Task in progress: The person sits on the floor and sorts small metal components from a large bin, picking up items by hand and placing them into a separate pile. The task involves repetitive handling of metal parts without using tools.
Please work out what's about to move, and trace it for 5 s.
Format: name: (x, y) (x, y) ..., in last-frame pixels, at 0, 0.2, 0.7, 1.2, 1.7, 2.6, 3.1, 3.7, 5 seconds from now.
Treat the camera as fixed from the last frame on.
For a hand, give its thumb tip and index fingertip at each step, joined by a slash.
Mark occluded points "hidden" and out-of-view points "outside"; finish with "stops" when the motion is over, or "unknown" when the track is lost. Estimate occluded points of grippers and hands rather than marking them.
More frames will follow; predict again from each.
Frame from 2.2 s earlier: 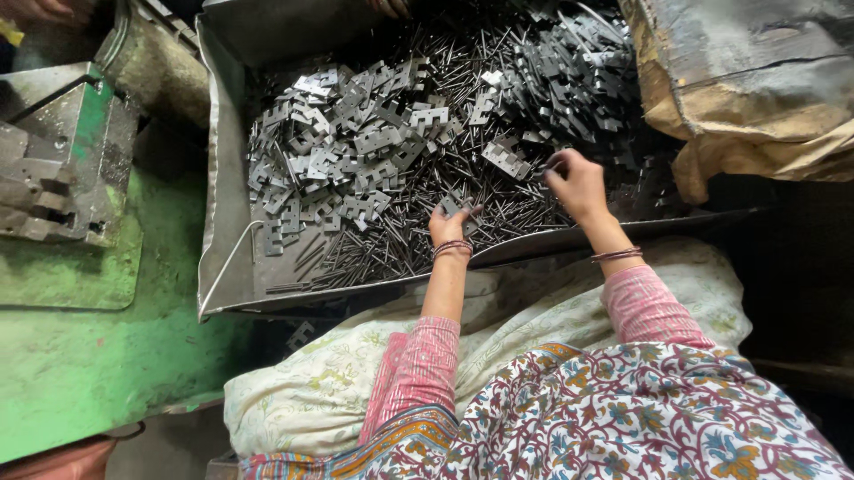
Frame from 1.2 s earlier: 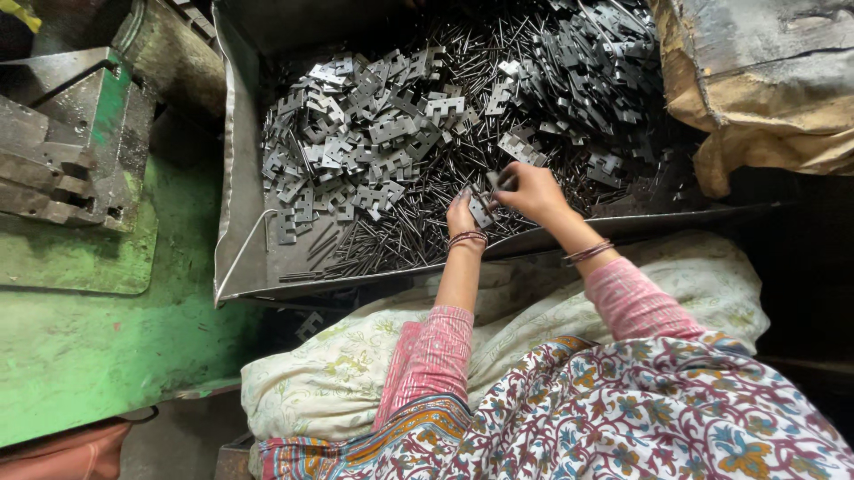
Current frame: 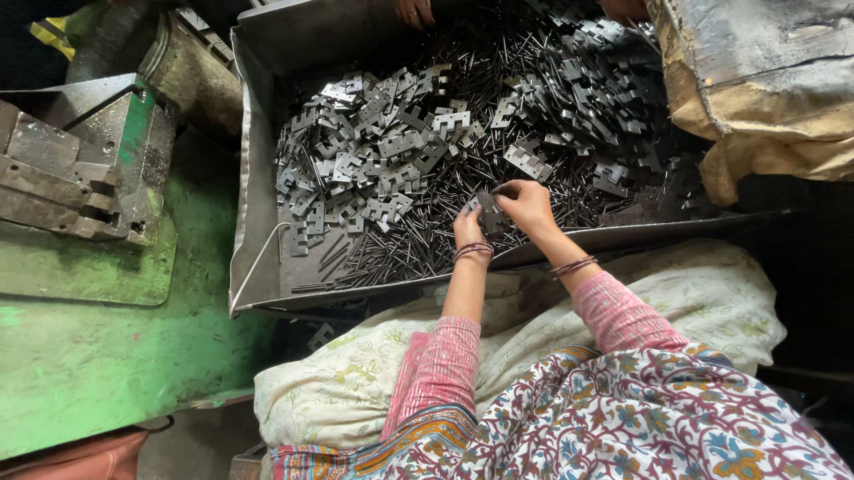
notched metal hinge leaf: (480, 209) (487, 215) (477, 206) (470, 201) (474, 202) (462, 214) (459, 213) (460, 203) (477, 203)
notched metal hinge leaf: (490, 203) (490, 171) (492, 215) (486, 209) (484, 211) (474, 222) (473, 225) (473, 212) (485, 200)
left hand: (477, 204)/(481, 196) (468, 201)/(481, 197) (474, 205)/(479, 196) (473, 204)/(478, 198) (474, 198)/(479, 192) (464, 201)/(468, 199) (459, 204)/(463, 202) (461, 199)/(464, 197) (465, 197)/(472, 189)
right hand: (498, 194)/(496, 185) (501, 179)/(501, 171) (500, 222)/(496, 206) (481, 218)/(486, 193) (485, 226)/(485, 197) (479, 235)/(473, 206) (478, 231)/(467, 207) (482, 220)/(473, 201) (492, 202)/(482, 188)

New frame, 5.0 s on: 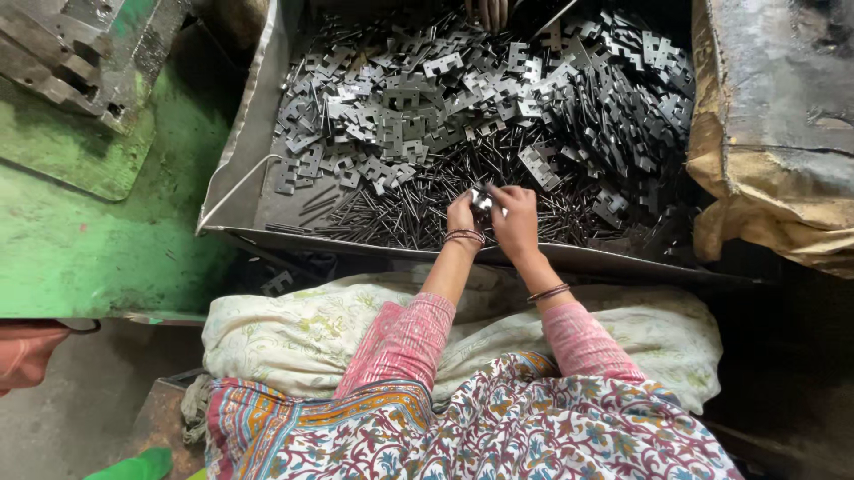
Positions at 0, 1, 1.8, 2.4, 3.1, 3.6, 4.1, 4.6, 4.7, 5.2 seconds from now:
notched metal hinge leaf: (478, 199) (463, 193) (468, 193) (459, 195) (454, 200) (452, 201) (449, 201) (488, 189) (489, 186) (802, 11)
notched metal hinge leaf: (490, 197) (480, 208) (491, 205) (478, 211) (474, 218) (472, 219) (471, 219) (497, 199) (497, 196) (799, 23)
left hand: (468, 190)/(476, 184) (468, 192)/(466, 180) (473, 193)/(472, 183) (467, 195)/(462, 187) (467, 200)/(461, 187) (461, 201)/(457, 189) (460, 203)/(454, 189) (483, 215)/(457, 185) (483, 217)/(464, 194) (477, 211)/(464, 207)
right hand: (496, 201)/(490, 185) (482, 222)/(476, 198) (508, 202)/(506, 191) (487, 209)/(488, 188) (473, 225)/(473, 198) (467, 230)/(467, 203) (470, 228)/(470, 206) (495, 210)/(501, 189) (497, 205)/(502, 182) (774, 29)/(797, 1)

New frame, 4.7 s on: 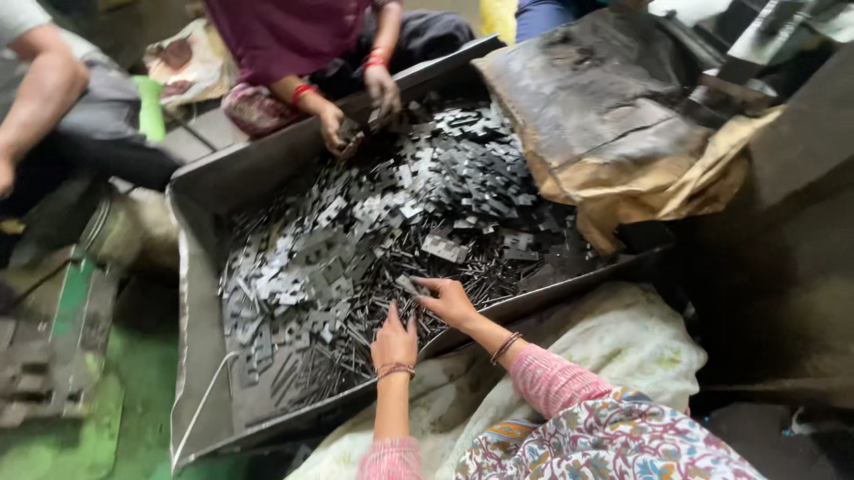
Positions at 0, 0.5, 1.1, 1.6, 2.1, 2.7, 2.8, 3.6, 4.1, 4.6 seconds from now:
notched metal hinge leaf: (407, 284) (553, 74) hidden hidden hidden hidden hidden hidden hidden hidden
notched metal hinge leaf: (418, 289) (556, 81) hidden hidden hidden hidden hidden hidden hidden hidden
left hand: (414, 313)/(390, 300) (404, 312)/(393, 312) (404, 311)/(397, 315) (419, 316)/(414, 312) (348, 315)/(346, 312) (337, 324)/(332, 314) (329, 327)/(330, 316) (335, 335)/(327, 326) (324, 338)/(318, 337) (367, 296)/(356, 286)
right hand: (420, 297)/(416, 275) (543, 91)/(545, 70) (531, 128)/(528, 112) (444, 300)/(447, 296) (446, 310)/(447, 301) (439, 309)/(443, 300) (441, 309)/(444, 300) outside/(455, 448) unknown

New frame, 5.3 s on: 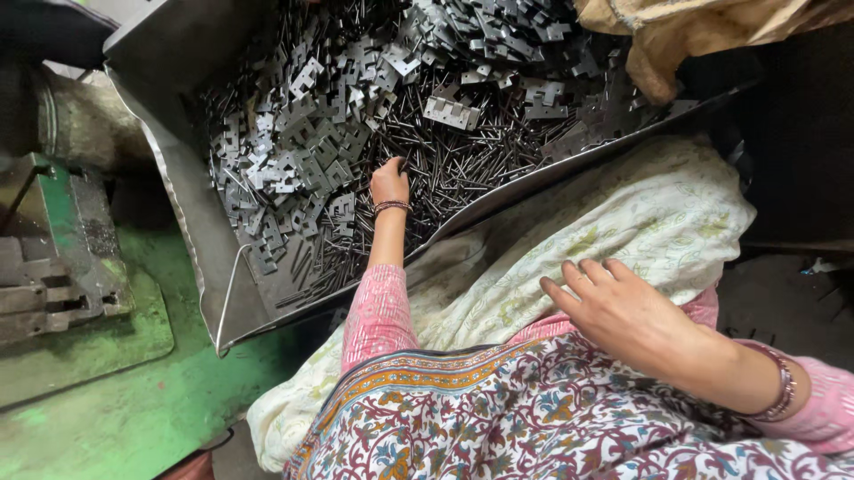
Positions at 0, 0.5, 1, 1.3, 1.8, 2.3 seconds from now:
notched metal hinge leaf: (399, 167) (381, 166) (395, 180) (406, 179) (413, 184) (421, 185)
notched metal hinge leaf: (544, 100) (544, 100) (528, 106) (542, 101) (530, 106) (523, 96)
left hand: (405, 174)/(402, 160) (394, 165)/(385, 158) (404, 174)/(397, 166) (409, 174)/(398, 164) (416, 175)/(407, 165) (426, 179)/(417, 167)
right hand: (587, 317)/(543, 273) (554, 256)/(541, 235) (529, 113)/(530, 104) (549, 115)/(550, 96) (534, 124)/(538, 93) (516, 103)/(522, 82)

